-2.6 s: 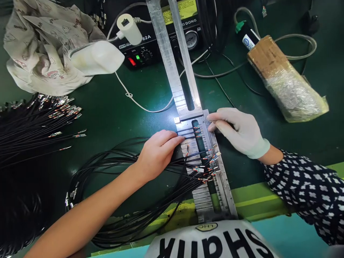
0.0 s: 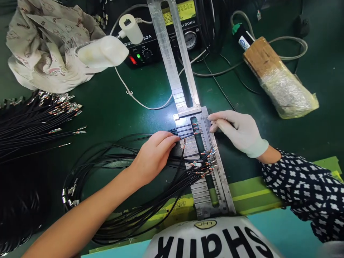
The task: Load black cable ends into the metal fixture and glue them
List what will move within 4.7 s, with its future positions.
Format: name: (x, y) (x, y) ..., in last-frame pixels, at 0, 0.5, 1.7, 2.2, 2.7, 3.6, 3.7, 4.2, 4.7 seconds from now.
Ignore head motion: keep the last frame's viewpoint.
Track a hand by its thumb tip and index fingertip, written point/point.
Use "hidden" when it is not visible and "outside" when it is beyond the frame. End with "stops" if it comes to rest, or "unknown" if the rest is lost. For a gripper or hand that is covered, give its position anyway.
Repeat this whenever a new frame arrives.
looped bundle of black cables: (76, 183) (76, 183) (76, 183) (76, 183) (76, 183) (76, 183) (76, 183) (73, 192) (76, 186)
black cable with metal ends: hidden hidden (183, 157) (186, 139) (186, 139) (188, 143) (188, 143) (188, 143) hidden
black cable with metal ends: hidden hidden hidden hidden hidden hidden (191, 167) (189, 165) (183, 161)
left hand: (172, 146)/(180, 140) (174, 147)/(184, 139) (178, 159)/(180, 159) (178, 146)/(185, 143) (182, 146)/(190, 142) (180, 163)/(190, 154) (182, 175)/(197, 169) (172, 176)/(175, 170) (168, 168)/(176, 160)
right hand: (217, 121)/(209, 119) (216, 121)/(208, 115) (210, 127)/(215, 100) (208, 126)/(212, 102) (208, 126)/(209, 104) (204, 140)/(198, 122) (211, 144)/(200, 137) (218, 161)/(207, 169) (206, 161)/(197, 137)

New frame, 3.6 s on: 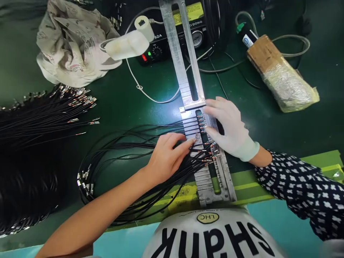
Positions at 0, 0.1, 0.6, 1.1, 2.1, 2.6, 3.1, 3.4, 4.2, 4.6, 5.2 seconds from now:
looped bundle of black cables: (87, 176) (87, 176) (87, 176) (91, 169) (91, 169) (91, 169) (91, 169) (91, 169) (89, 174) stops
black cable with metal ends: hidden (196, 151) (194, 150) (189, 146) (196, 133) (196, 132) (196, 133) (195, 134) (196, 140) hidden hidden
black cable with metal ends: hidden hidden hidden hidden hidden hidden hidden hidden (195, 167) (198, 146) (195, 141)
left hand: (185, 150)/(195, 142) (187, 161)/(200, 155) (177, 162)/(180, 157) (174, 155)/(181, 147) (183, 139)/(191, 136) (182, 136)/(192, 134) (184, 144)/(191, 139) (180, 149)/(190, 140) (187, 177)/(196, 172) (188, 158)/(195, 150) (183, 151)/(193, 140)
right hand: (208, 129)/(203, 111) (214, 132)/(204, 125) (220, 148)/(210, 155) (209, 146)/(202, 123) (217, 127)/(211, 113) (217, 127)/(210, 113) (216, 127)/(210, 113) (216, 126)/(210, 113) (218, 128)/(211, 117) (219, 126)/(212, 117) (218, 125)/(211, 116)

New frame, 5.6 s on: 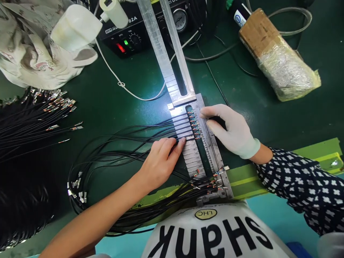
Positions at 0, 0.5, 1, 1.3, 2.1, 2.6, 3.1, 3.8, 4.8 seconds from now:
black cable with metal ends: hidden hidden hidden hidden (187, 166) (189, 151) (187, 143) (188, 144) (188, 148)
left hand: (176, 153)/(184, 140) (174, 152)/(184, 144) (174, 153)/(184, 143) (184, 149)/(194, 140) (172, 167)/(176, 162) (179, 158)/(188, 152) (183, 151)/(192, 144) (183, 157)/(194, 146) (175, 168)/(180, 165)
right hand: (209, 121)/(201, 112) (209, 121)/(201, 113) (209, 121)/(200, 113) (213, 127)/(205, 119) (214, 208)/(216, 206) (222, 131)/(213, 128) (218, 129)/(210, 128) (219, 128)/(211, 127) (229, 169)/(218, 169)

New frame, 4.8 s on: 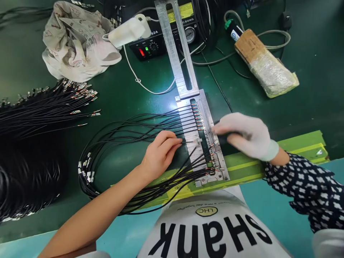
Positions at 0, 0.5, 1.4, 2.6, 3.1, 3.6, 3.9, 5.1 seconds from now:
looped bundle of black cables: (88, 164) (88, 164) (88, 164) (85, 171) (87, 152) (80, 142) (78, 141) (83, 133)
black cable with metal ends: (189, 142) (192, 135) (191, 135) (189, 124) hidden hidden hidden hidden
black cable with metal ends: hidden hidden hidden hidden hidden hidden (179, 148) (181, 136)
left hand: (178, 147)/(183, 143) (181, 140)/(190, 135) (181, 142)/(191, 134) (175, 181)/(170, 159) (154, 175)/(149, 168) (167, 161)/(165, 157) (152, 170)/(155, 161) (178, 138)/(178, 135)
right hand: (223, 140)/(214, 139) (221, 115)/(214, 117) (220, 114)/(213, 116) (204, 105)/(203, 96) (204, 114)/(203, 102) (202, 114)/(199, 104) (204, 118)/(200, 109) (206, 115)/(202, 106)

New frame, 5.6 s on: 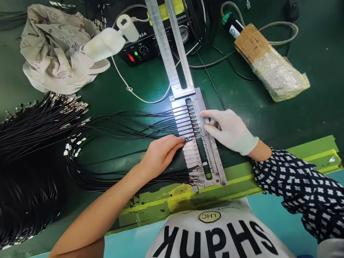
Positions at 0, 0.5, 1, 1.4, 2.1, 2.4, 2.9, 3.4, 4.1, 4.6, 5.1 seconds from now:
black cable with metal ends: hidden hidden hidden hidden hidden hidden hidden (187, 152) (182, 160) (180, 160) (184, 161)
left hand: (181, 147)/(187, 143) (184, 144)/(188, 141) (183, 144)/(190, 140) (182, 144)/(190, 139) (183, 142)/(189, 139) (183, 144)/(190, 140) (183, 144)/(190, 139) (181, 149)/(189, 143) (172, 176)/(173, 167) (150, 181)/(154, 177) (177, 175)/(179, 167)

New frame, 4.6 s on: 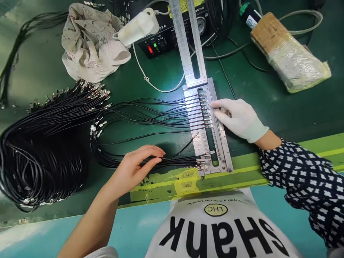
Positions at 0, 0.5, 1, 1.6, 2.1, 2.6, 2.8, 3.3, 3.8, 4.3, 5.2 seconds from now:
black cable with metal ends: (189, 144) (192, 145) (198, 136) (199, 131) stops
black cable with metal ends: hidden hidden hidden hidden hidden hidden (198, 155) (195, 156) (195, 145) (200, 136) (200, 136)
left hand: (161, 159)/(164, 156) (185, 156)/(188, 151) (189, 139)/(193, 136) (187, 136)/(195, 130) (187, 137)/(196, 132) (184, 140)/(196, 132) (184, 143)/(195, 134) (176, 166)/(176, 168) (187, 152)/(190, 147) (193, 140)/(196, 138) (187, 143)/(198, 136)

